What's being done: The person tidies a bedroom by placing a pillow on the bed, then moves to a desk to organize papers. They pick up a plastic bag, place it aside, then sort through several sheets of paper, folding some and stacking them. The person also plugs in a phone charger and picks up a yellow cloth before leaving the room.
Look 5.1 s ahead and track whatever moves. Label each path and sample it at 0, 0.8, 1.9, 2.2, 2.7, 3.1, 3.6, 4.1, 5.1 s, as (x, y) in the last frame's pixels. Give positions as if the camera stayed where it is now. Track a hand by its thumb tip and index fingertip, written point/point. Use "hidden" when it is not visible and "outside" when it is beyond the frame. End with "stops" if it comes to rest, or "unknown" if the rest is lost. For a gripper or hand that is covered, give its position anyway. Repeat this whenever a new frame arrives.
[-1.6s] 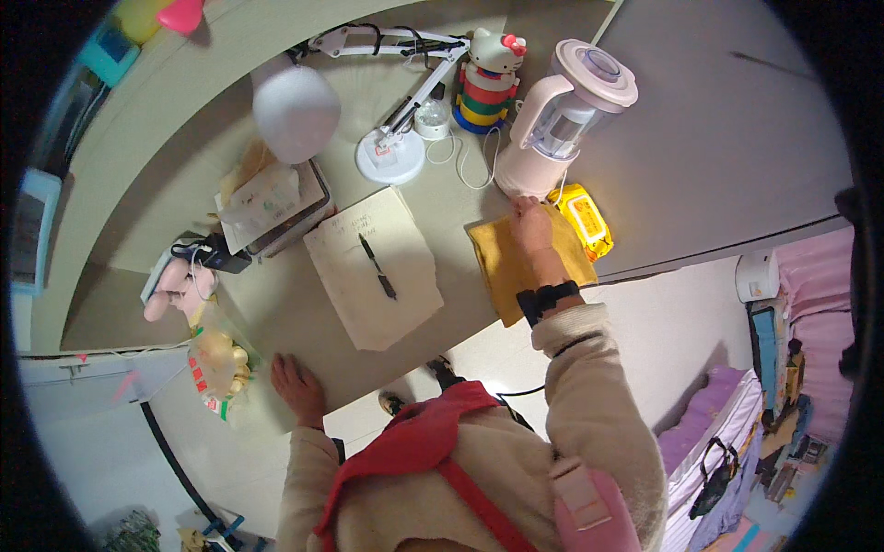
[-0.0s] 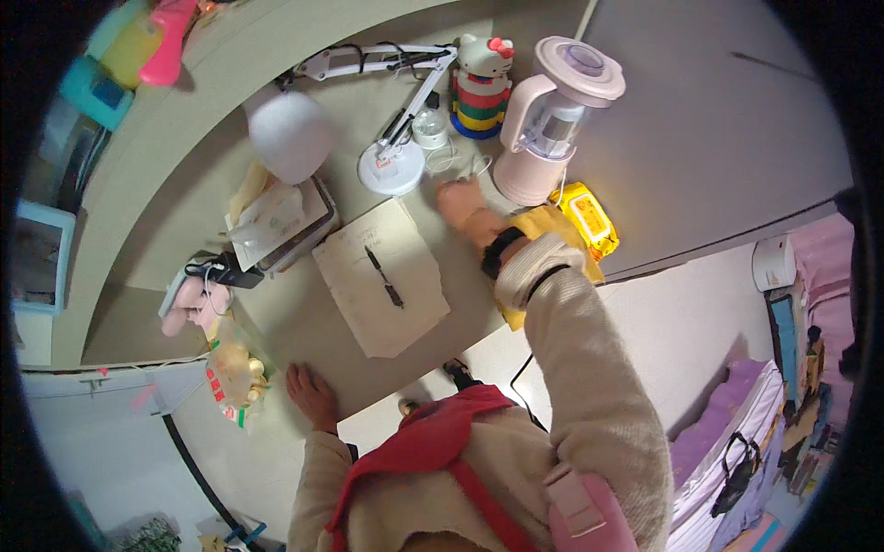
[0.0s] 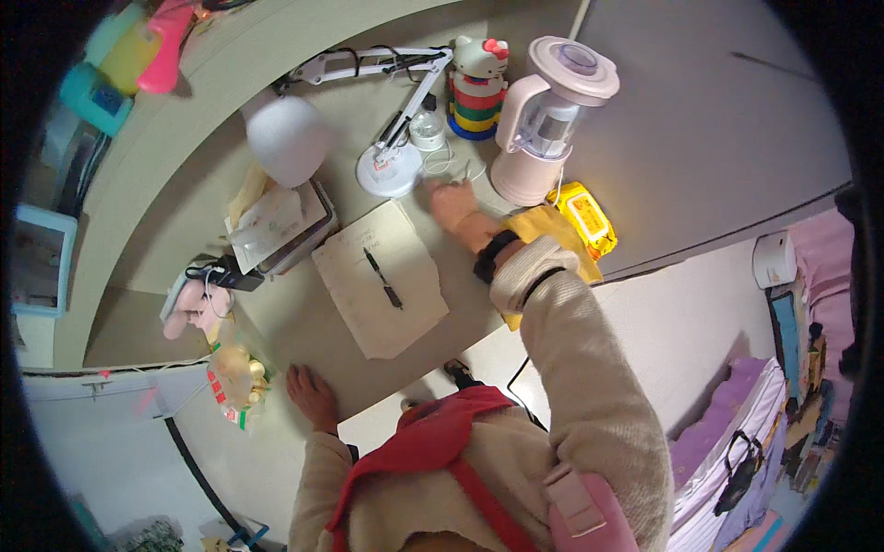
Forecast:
white charging cable: (461, 170) (417, 193) (447, 215) (448, 221) (462, 172) (438, 100) (438, 111) (430, 127) (443, 182)
yellow cloth: (547, 248) (547, 248) (547, 248) (547, 248) (547, 248) (547, 248) (547, 248) (547, 248) (524, 263)
left hand: (316, 379)/(303, 367) (434, 227)/(420, 198) (426, 203)/(428, 195) (462, 227)/(466, 212) (453, 186)/(456, 193) (454, 116)/(458, 119) (447, 115)/(448, 121) (459, 124)/(455, 122) (355, 318)/(341, 309)
right hand: (439, 198)/(439, 193) (418, 170)/(413, 172) (473, 194)/(471, 196) (458, 216)/(452, 219) (493, 213)/(495, 201) (536, 249)/(538, 238) (547, 270)/(548, 257) (546, 257)/(545, 245) (513, 283)/(511, 251)

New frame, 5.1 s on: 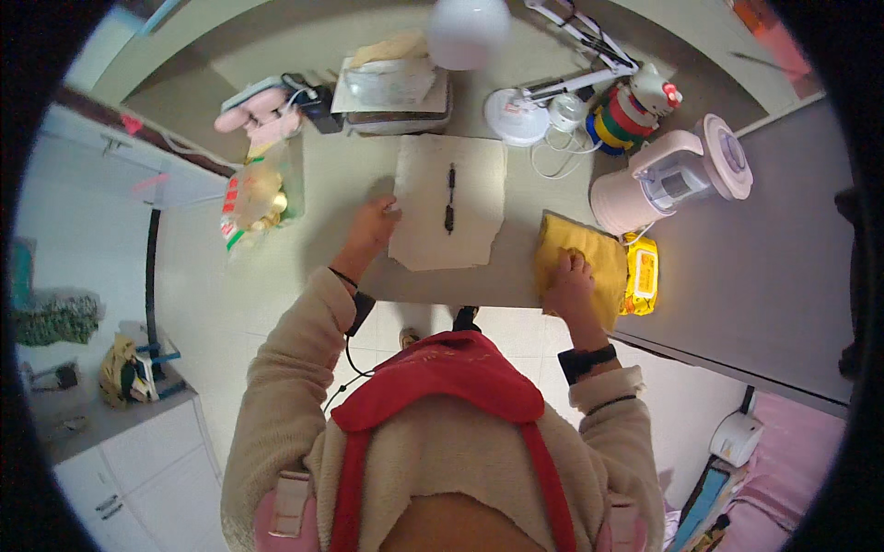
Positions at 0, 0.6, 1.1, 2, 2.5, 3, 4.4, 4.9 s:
yellow cloth: (580, 269) (496, 356) (473, 354) (300, 339) (208, 322) (174, 279) (148, 223) (127, 228)
white door: (131, 179) (131, 179) (131, 179) (131, 179) (131, 179) (131, 179) (80, 158) (71, 270)
left hand: (402, 215)/(393, 200) (417, 249)/(409, 221) (421, 256)/(419, 231) (281, 262)/(261, 238) (214, 354)/(213, 351) (147, 289)/(146, 285) (106, 206)/(103, 205) (120, 318)/(123, 314)
right hand: (550, 281)/(567, 255) (519, 342)/(513, 322) (504, 339)/(486, 318) (331, 327)/(326, 313) (232, 304)/(227, 299) (196, 274)/(201, 268) (166, 222)/(172, 219) (142, 226)/(145, 224)

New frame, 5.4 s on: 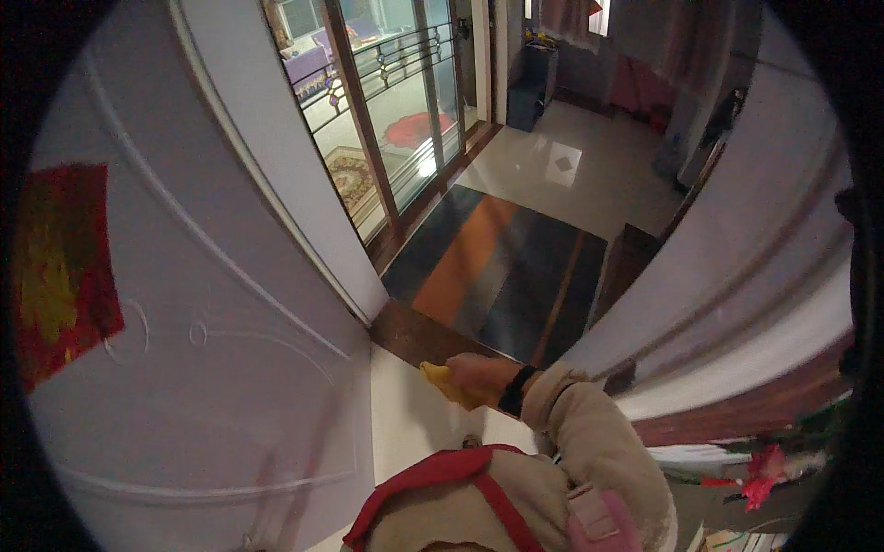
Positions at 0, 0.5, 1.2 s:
yellow cloth: (447, 382) (529, 295) (604, 286)
left hand: (274, 507)/(271, 508) (334, 375)/(331, 381) (434, 214)/(431, 217)
right hand: (454, 386)/(449, 387) (532, 286)/(531, 285) (606, 290)/(611, 295)

